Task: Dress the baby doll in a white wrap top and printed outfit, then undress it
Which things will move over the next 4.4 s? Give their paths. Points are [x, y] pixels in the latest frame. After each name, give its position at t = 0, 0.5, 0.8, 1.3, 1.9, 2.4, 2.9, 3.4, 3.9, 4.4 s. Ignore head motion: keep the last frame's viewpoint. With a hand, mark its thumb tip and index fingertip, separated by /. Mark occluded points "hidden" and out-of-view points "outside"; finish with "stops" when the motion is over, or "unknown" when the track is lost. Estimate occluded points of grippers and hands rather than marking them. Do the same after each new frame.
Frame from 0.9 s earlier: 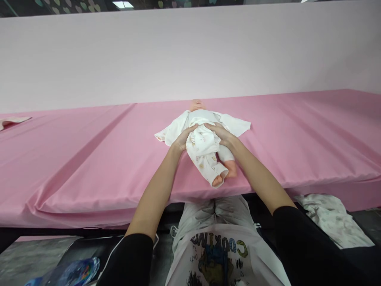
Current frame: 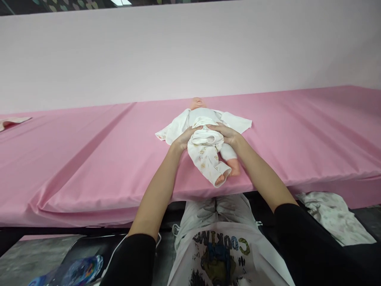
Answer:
printed white baby pants: [206, 151] [206, 150] [207, 150] [206, 150] [206, 149] [206, 149] [206, 149] [206, 150] [206, 149] [215, 160]
left hand: [205, 127]/[208, 127] [209, 130]/[211, 129] [206, 126]/[210, 131] [207, 134]/[209, 130] [204, 130]/[200, 135] [202, 130]/[197, 136] [208, 131]/[201, 138] [209, 131]/[203, 138] [211, 133]/[206, 136] [214, 144]/[218, 147]
right hand: [205, 129]/[203, 125] [206, 128]/[205, 124] [207, 134]/[203, 127] [210, 133]/[206, 123] [208, 134]/[205, 125] [211, 128]/[207, 122] [213, 138]/[213, 125] [240, 174]/[223, 170] [220, 145]/[219, 137] [219, 119]/[224, 101]

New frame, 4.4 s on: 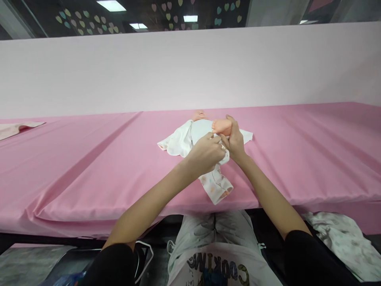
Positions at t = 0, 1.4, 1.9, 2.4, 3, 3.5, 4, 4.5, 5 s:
printed white baby pants: [214, 174] [212, 162] [217, 162] [221, 166] [222, 163] [224, 166] [225, 151] [225, 164] [224, 172]
left hand: [213, 157]/[217, 161] [211, 142]/[222, 127] [218, 143]/[216, 125] [228, 143]/[233, 137] [230, 151]/[225, 146] [232, 156]/[225, 151] [239, 165]/[239, 169] [220, 139]/[221, 142] [225, 162]/[227, 159]
right hand: [219, 133]/[225, 116] [215, 152]/[218, 144] [222, 148]/[226, 136] [227, 139]/[228, 135] [232, 143]/[230, 132] [243, 133]/[232, 131] [227, 136]/[229, 138] [231, 150]/[239, 148] [234, 161]/[232, 160]

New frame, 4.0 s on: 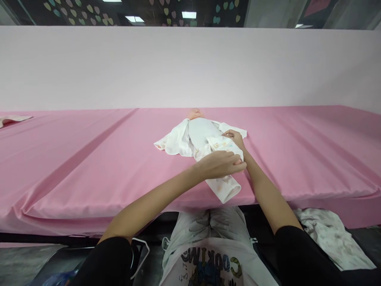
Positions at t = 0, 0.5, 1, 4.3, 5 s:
printed white baby pants: [220, 149] [221, 162] [221, 170] hidden [209, 151]
left hand: [234, 163]/[233, 167] [216, 138]/[217, 140] [220, 161]/[222, 158] unknown
right hand: [223, 135]/[224, 137] [226, 149]/[235, 147] [229, 159]/[227, 158] unknown

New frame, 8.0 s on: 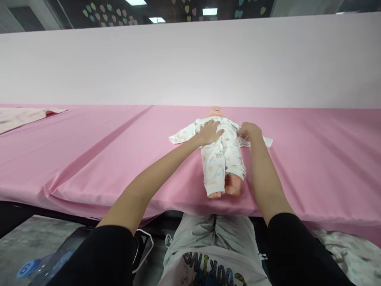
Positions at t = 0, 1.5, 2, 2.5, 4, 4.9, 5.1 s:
white long-sleeved wrap top: [220, 122] [216, 124] [217, 125] [217, 130] [212, 128] [218, 132] [220, 132]
right hand: [238, 138]/[240, 137] [241, 127]/[245, 133] [248, 129]/[250, 126] [221, 114]/[224, 116] [221, 121]/[217, 117] [224, 119]/[220, 116] [224, 119]/[220, 116]

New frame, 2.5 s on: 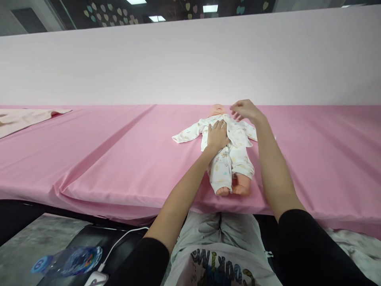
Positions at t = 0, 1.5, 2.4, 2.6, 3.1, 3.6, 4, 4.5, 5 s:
left hand: [229, 134]/[227, 124] [224, 128]/[223, 126] unknown
right hand: [227, 112]/[230, 114] [226, 119]/[222, 115] [229, 117]/[224, 114] [229, 117]/[225, 114] [227, 116]/[225, 112] [227, 116]/[227, 110] [229, 117]/[228, 112] [226, 117]/[227, 111] [227, 115]/[224, 112]

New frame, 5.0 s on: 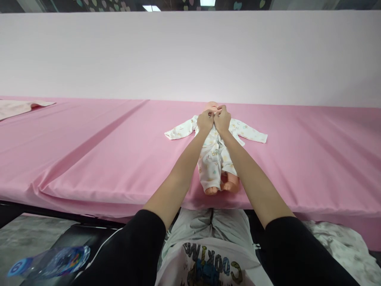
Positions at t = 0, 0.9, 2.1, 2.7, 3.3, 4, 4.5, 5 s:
left hand: [212, 114]/[214, 114] [212, 115]/[212, 112] [216, 120]/[219, 122] [217, 123]/[217, 122] stops
right hand: [220, 113]/[217, 110] [218, 116]/[217, 112] [219, 122]/[216, 120] [222, 122]/[219, 119] [222, 120]/[221, 117] [218, 122]/[221, 120] [218, 123]/[219, 120] unknown

